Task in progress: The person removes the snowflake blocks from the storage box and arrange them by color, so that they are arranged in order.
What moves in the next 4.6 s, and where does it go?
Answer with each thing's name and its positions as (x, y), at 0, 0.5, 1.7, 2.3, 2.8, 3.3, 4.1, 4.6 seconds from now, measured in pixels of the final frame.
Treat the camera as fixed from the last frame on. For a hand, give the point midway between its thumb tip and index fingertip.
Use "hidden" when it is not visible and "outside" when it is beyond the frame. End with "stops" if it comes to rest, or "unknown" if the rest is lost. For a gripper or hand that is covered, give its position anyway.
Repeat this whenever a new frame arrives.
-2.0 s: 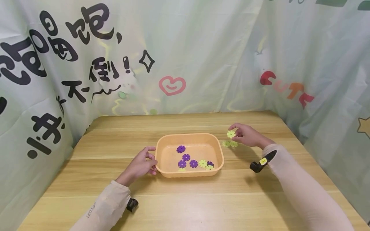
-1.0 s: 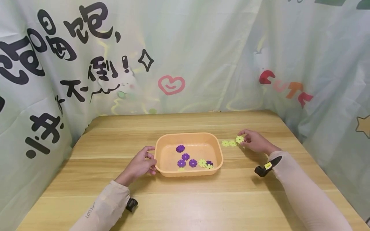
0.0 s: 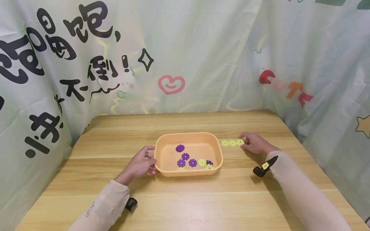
right hand: (244, 143) (244, 143) (238, 140) (230, 138) (223, 136) (210, 140) (205, 157) (204, 169)

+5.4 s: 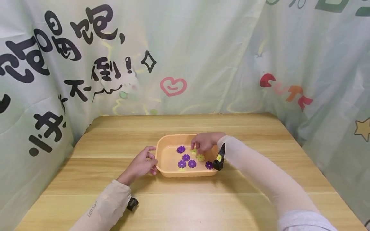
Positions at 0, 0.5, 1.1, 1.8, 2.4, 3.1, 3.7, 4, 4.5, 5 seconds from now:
yellow snowflake block: (194, 152) (194, 152) (194, 152) (193, 153) (194, 147) (201, 143) (209, 137) (214, 136) (225, 135) (235, 137)
right hand: (198, 153) (197, 153) (198, 154) (199, 155) (195, 152) (202, 144) (211, 139) (216, 137) (227, 137) (237, 139)

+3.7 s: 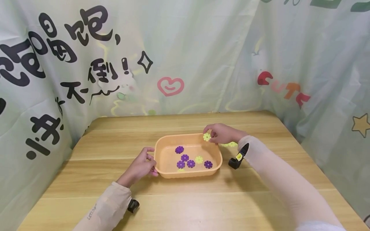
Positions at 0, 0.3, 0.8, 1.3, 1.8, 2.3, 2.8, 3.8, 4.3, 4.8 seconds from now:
yellow snowflake block: (207, 137) (212, 135) (223, 134) (233, 136) (240, 138) (246, 141) (247, 142) stops
right hand: (209, 138) (214, 136) (225, 136) (236, 138) (243, 140) (250, 142) (252, 144) (251, 145) (247, 142) (237, 139)

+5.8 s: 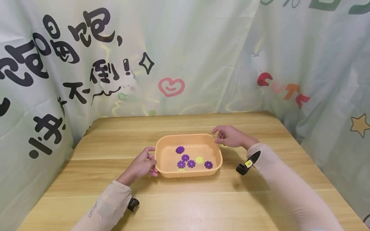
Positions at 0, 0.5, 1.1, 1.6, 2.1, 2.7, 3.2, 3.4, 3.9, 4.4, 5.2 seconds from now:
yellow snowflake block: (199, 160) (199, 160) (199, 160) (199, 160) (199, 161) (194, 155) (194, 155) (194, 155) (194, 154) (197, 149) (210, 140)
right hand: (217, 139) (207, 143) (201, 150) (201, 157) (203, 157) (199, 157) (198, 157) (198, 156) (198, 155) (198, 152) (212, 142)

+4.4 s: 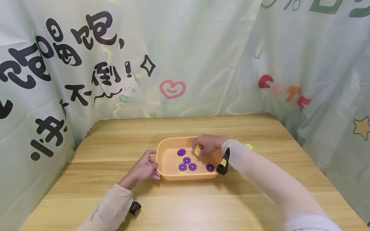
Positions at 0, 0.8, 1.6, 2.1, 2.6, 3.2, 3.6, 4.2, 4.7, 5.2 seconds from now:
yellow snowflake block: (198, 151) (211, 142) (231, 140) (243, 141) (253, 142) (256, 145) stops
right hand: (199, 154) (213, 144) (234, 141) (247, 142) (257, 144) stops

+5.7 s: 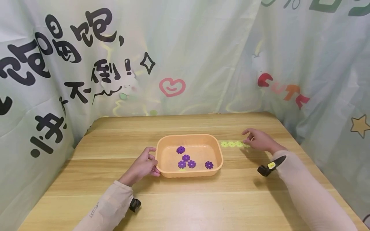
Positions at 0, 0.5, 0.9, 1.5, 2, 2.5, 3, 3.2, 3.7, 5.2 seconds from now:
right hand: (247, 139) (233, 135) (223, 135) (208, 137) (199, 143) (191, 148) (184, 151) (184, 152) (187, 155) (191, 154)

